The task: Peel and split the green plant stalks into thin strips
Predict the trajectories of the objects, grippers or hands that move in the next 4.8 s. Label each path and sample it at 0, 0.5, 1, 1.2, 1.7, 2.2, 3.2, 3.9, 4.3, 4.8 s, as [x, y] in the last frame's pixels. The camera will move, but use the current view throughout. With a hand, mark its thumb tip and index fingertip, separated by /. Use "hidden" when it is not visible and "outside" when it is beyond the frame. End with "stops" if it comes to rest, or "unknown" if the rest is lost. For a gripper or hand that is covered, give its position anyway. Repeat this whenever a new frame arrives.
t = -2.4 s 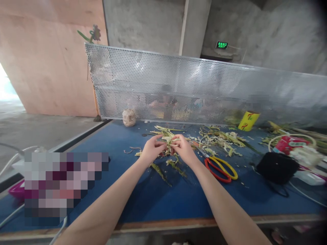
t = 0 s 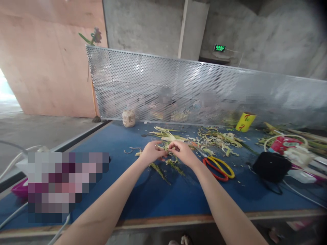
left hand: [168, 152]/[162, 142] [168, 156]/[160, 143] [167, 152]/[159, 141] [168, 149]/[159, 138] [168, 147]/[165, 143] [168, 147]/[167, 148] stops

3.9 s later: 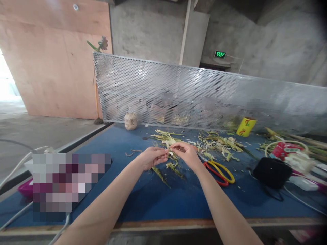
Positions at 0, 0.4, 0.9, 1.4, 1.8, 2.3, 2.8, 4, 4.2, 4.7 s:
left hand: [168, 151]/[169, 152] [169, 152]/[170, 151] [171, 152]/[170, 150] [173, 157]/[171, 147] [172, 155]/[168, 143] [171, 157]/[169, 143] [171, 151]/[168, 145] [172, 153]/[168, 143] [171, 151]/[167, 144] [169, 153]/[169, 150]
right hand: [172, 150]/[170, 149] [172, 151]/[171, 149] [170, 150]/[171, 155] [169, 151]/[172, 157] [170, 150]/[172, 155] [171, 149]/[173, 154] [169, 152]/[172, 157] [171, 150]/[173, 156] [171, 151]/[172, 153] [171, 155]/[170, 150]

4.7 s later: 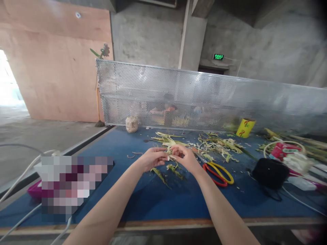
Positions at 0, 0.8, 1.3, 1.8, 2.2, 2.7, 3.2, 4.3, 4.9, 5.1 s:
left hand: [170, 155]/[170, 151] [172, 158]/[170, 151] [173, 158]/[171, 150] [171, 158]/[170, 148] [172, 158]/[171, 147] [173, 160]/[170, 145] [173, 161]/[172, 146] [173, 161]/[172, 147] [172, 161]/[172, 147] [172, 161]/[170, 145]
right hand: [171, 157]/[170, 151] [169, 157]/[171, 163] [170, 156]/[172, 163] stops

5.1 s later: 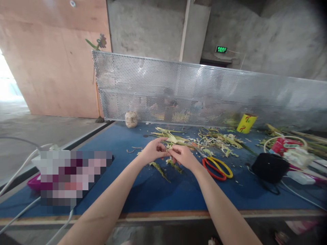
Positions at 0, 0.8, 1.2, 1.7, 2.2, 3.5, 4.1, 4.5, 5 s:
small pale green plant stalk piece: [169, 148] [171, 147] [170, 146] [169, 145] [170, 145] [171, 145] stops
left hand: [171, 155]/[170, 140] [169, 148]/[166, 132] [169, 147]/[165, 130] [168, 146]/[156, 126] [168, 145]/[159, 128] [169, 150]/[173, 139] [169, 149]/[173, 140] [172, 149]/[173, 138] [173, 151]/[172, 138]
right hand: [169, 151]/[174, 158] [171, 147]/[175, 154] [171, 147]/[175, 154] [171, 145]/[171, 150] [170, 148]/[171, 149] [172, 144]/[172, 150] [173, 143]/[170, 146] [173, 143]/[173, 148] [173, 142]/[173, 147]

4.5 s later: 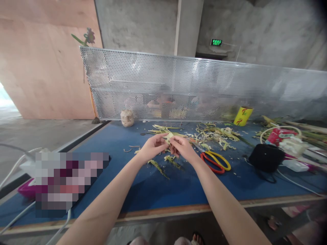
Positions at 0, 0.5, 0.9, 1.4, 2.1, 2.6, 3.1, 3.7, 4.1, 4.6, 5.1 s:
left hand: [169, 145]/[170, 134] [170, 148]/[169, 134] [166, 139]/[163, 131] [164, 137]/[159, 129] [164, 136]/[157, 127] [164, 136]/[158, 129] [165, 137]/[158, 128] [165, 136]/[158, 129] [166, 137]/[161, 128] [167, 139]/[159, 125] [169, 142]/[161, 125]
right hand: [169, 139]/[169, 145] [170, 139]/[170, 144] [167, 142]/[168, 147] [166, 138]/[167, 144] [165, 138]/[167, 143] [164, 140]/[167, 143] [167, 139]/[168, 142] [166, 138]/[167, 142] [167, 137]/[168, 142] [169, 135]/[169, 140] [171, 135]/[171, 138]

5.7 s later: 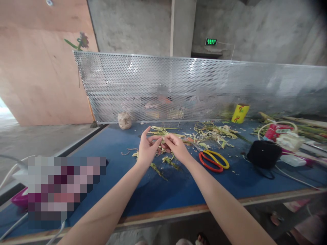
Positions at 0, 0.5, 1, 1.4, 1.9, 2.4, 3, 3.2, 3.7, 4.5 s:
left hand: [163, 139]/[151, 127] [163, 138]/[154, 128] [167, 142]/[154, 127] [165, 142]/[155, 128] [166, 143]/[157, 129] [166, 143]/[159, 131] [165, 141]/[161, 132] [167, 144]/[162, 131] [167, 145]/[161, 133] [164, 139]/[161, 133]

